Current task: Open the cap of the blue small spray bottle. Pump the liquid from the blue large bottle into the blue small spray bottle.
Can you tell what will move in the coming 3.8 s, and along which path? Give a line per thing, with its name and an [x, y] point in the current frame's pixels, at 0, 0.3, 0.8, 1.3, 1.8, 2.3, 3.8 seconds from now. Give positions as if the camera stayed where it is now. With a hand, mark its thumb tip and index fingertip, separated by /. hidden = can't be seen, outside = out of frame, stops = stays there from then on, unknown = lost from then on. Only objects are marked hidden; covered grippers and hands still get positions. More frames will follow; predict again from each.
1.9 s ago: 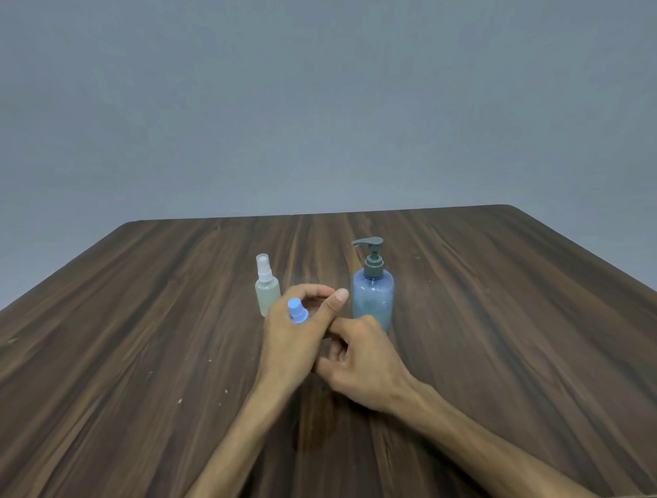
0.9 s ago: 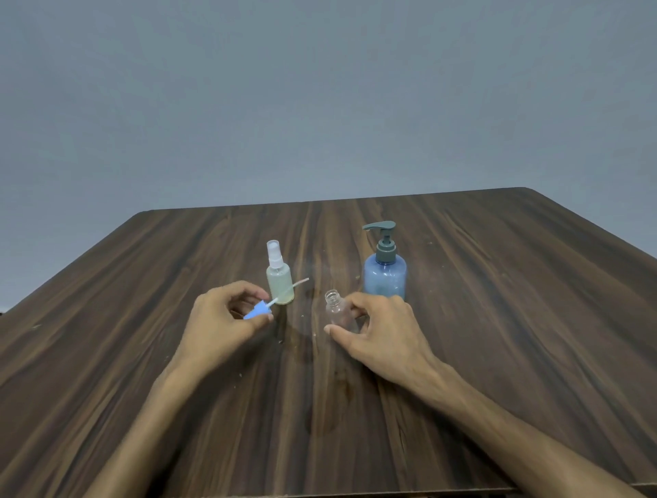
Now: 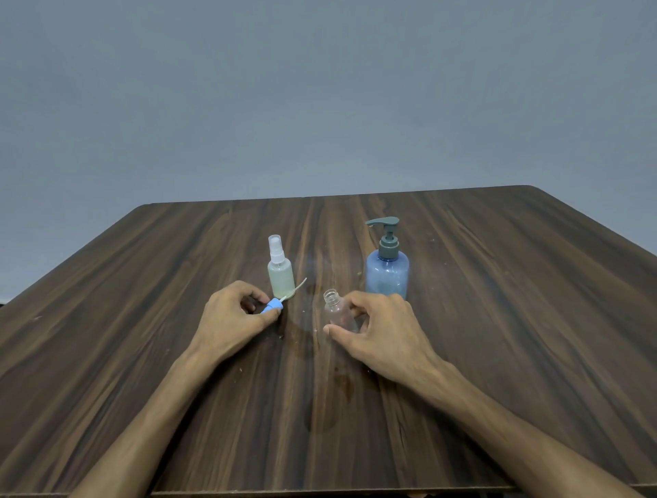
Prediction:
blue spray cap with dip tube: [273, 306] [274, 308] [277, 311] [273, 306] [236, 285] [260, 298] [257, 299]
small clear bottle: [337, 312] [337, 313] [338, 312] [337, 313] [335, 313] [335, 314] [336, 289]
left hand: [278, 309]/[267, 307] [278, 314]/[267, 305] [280, 319]/[268, 311] [276, 316]/[267, 308] [241, 290]/[233, 289] [265, 306]/[252, 299] [348, 285]/[336, 279]
right hand: [326, 321]/[338, 315] [326, 321]/[340, 316] [327, 320]/[340, 316] [326, 320]/[340, 315] [324, 322]/[338, 318] [324, 322]/[337, 317] [394, 199]/[377, 229]

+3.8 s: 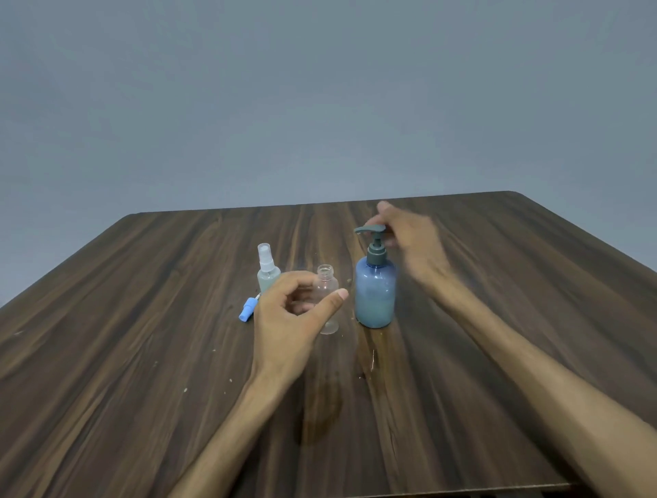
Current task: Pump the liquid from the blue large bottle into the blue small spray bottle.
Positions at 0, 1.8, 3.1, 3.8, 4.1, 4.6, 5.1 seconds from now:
large blue pump bottle: [375, 287] [368, 329] stops
left hand: [337, 292]/[326, 286] [347, 285]/[336, 272] [347, 287]/[348, 270] [357, 290]/[351, 277] [366, 298]/[351, 278] [369, 300]/[355, 284] [368, 301]/[353, 284]
right hand: [381, 207]/[365, 236] [356, 247]/[342, 280] [283, 215]/[311, 278] [295, 217]/[319, 259] [298, 212]/[322, 254] [296, 213]/[322, 254] [295, 210]/[318, 259]

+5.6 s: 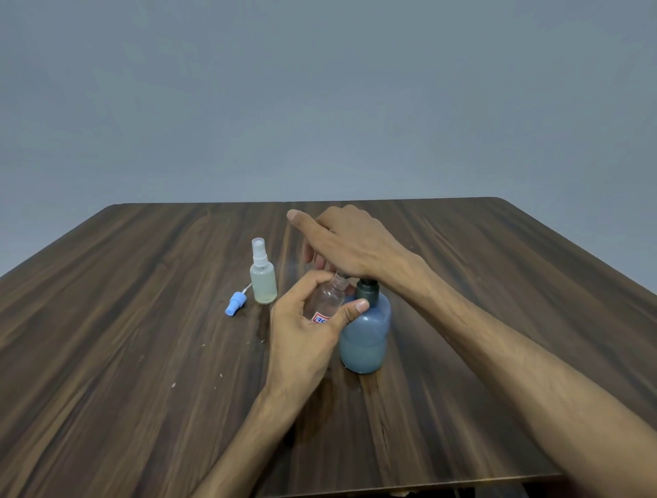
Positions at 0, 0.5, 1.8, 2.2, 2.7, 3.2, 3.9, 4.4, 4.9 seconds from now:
right hand: [291, 206]/[314, 259] [289, 200]/[311, 254] [289, 199]/[313, 256] [291, 199]/[313, 259] [322, 245]/[320, 270] [323, 232]/[326, 251] [323, 231]/[333, 247] stops

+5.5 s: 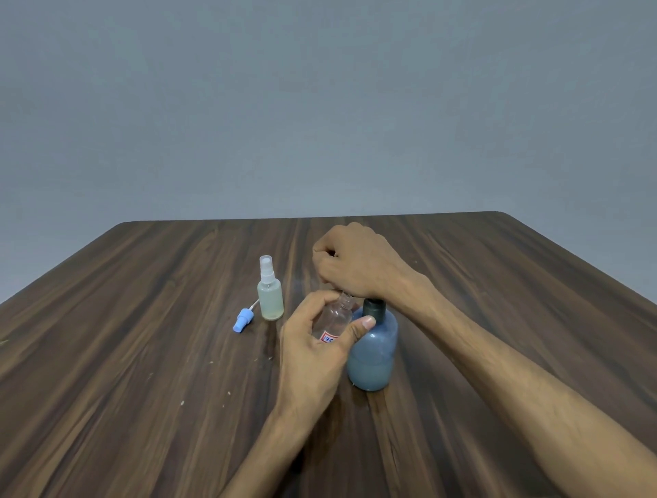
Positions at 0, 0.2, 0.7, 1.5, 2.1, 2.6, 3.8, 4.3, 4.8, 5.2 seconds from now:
right hand: [328, 257]/[342, 270] [329, 249]/[341, 266] [328, 255]/[340, 268] [325, 249]/[334, 267] [324, 252]/[331, 271] [324, 248]/[332, 265] [322, 249]/[331, 267] [323, 244]/[332, 262] [322, 250]/[332, 268] [322, 251]/[333, 268]

